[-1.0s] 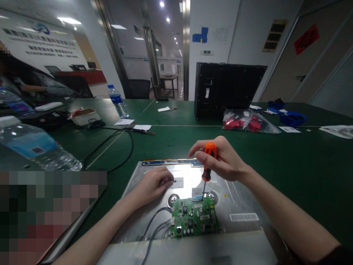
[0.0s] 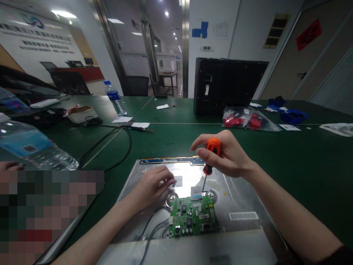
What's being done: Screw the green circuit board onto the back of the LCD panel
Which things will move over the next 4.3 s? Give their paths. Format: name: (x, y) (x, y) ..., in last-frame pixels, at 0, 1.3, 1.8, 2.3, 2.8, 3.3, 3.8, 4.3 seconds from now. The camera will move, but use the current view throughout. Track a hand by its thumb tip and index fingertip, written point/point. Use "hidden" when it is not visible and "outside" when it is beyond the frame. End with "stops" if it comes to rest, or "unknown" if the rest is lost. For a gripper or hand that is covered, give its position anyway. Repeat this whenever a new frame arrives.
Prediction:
orange and black screwdriver: (211, 158) (206, 161) (207, 162) (199, 158) (187, 163) (181, 168) (179, 170) (174, 171)
left hand: (173, 180)/(172, 186) (175, 204)/(176, 201) (174, 203)/(176, 199) (173, 201)/(172, 200) (173, 201)/(172, 202) (173, 201)/(174, 203) stops
right hand: (196, 155)/(198, 161) (189, 163)/(192, 165) (191, 162)/(193, 164) (185, 163)/(189, 163) (182, 178)/(186, 163) (175, 178)/(176, 159) (174, 178)/(171, 161) (170, 180)/(166, 164)

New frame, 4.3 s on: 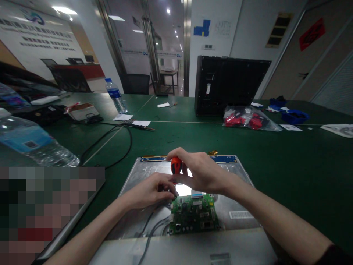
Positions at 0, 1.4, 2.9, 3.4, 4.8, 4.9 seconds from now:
right hand: (171, 178)/(168, 162) (170, 184)/(166, 164) (176, 182)/(164, 165) (176, 184)/(165, 164) (174, 180)/(171, 165) (177, 181)/(169, 165)

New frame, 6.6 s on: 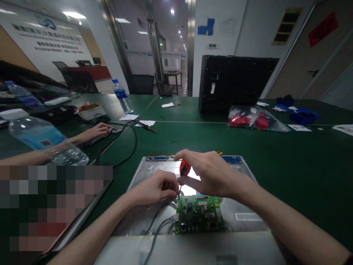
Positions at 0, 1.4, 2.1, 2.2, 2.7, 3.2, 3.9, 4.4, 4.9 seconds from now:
right hand: (181, 179)/(175, 161) (181, 178)/(172, 160) (179, 184)/(177, 168) (185, 181)/(175, 165) (176, 189)/(179, 172) (177, 179)/(185, 174) (175, 181)/(176, 166) (173, 176)/(181, 166) (175, 175)/(180, 164)

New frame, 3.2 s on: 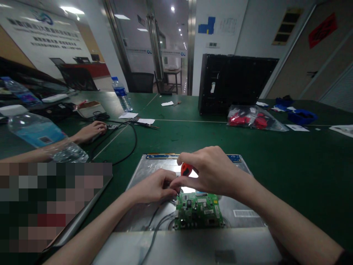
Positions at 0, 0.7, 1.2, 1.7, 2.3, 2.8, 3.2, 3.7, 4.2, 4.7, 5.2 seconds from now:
right hand: (177, 176)/(185, 172) (175, 178)/(177, 164) (173, 173)/(181, 164) (175, 172)/(180, 162) (178, 178)/(179, 165) (174, 179)/(182, 168) (177, 175)/(181, 168) (180, 174)/(179, 167) (175, 176)/(180, 167) (177, 173)/(180, 165) (180, 178)/(176, 170)

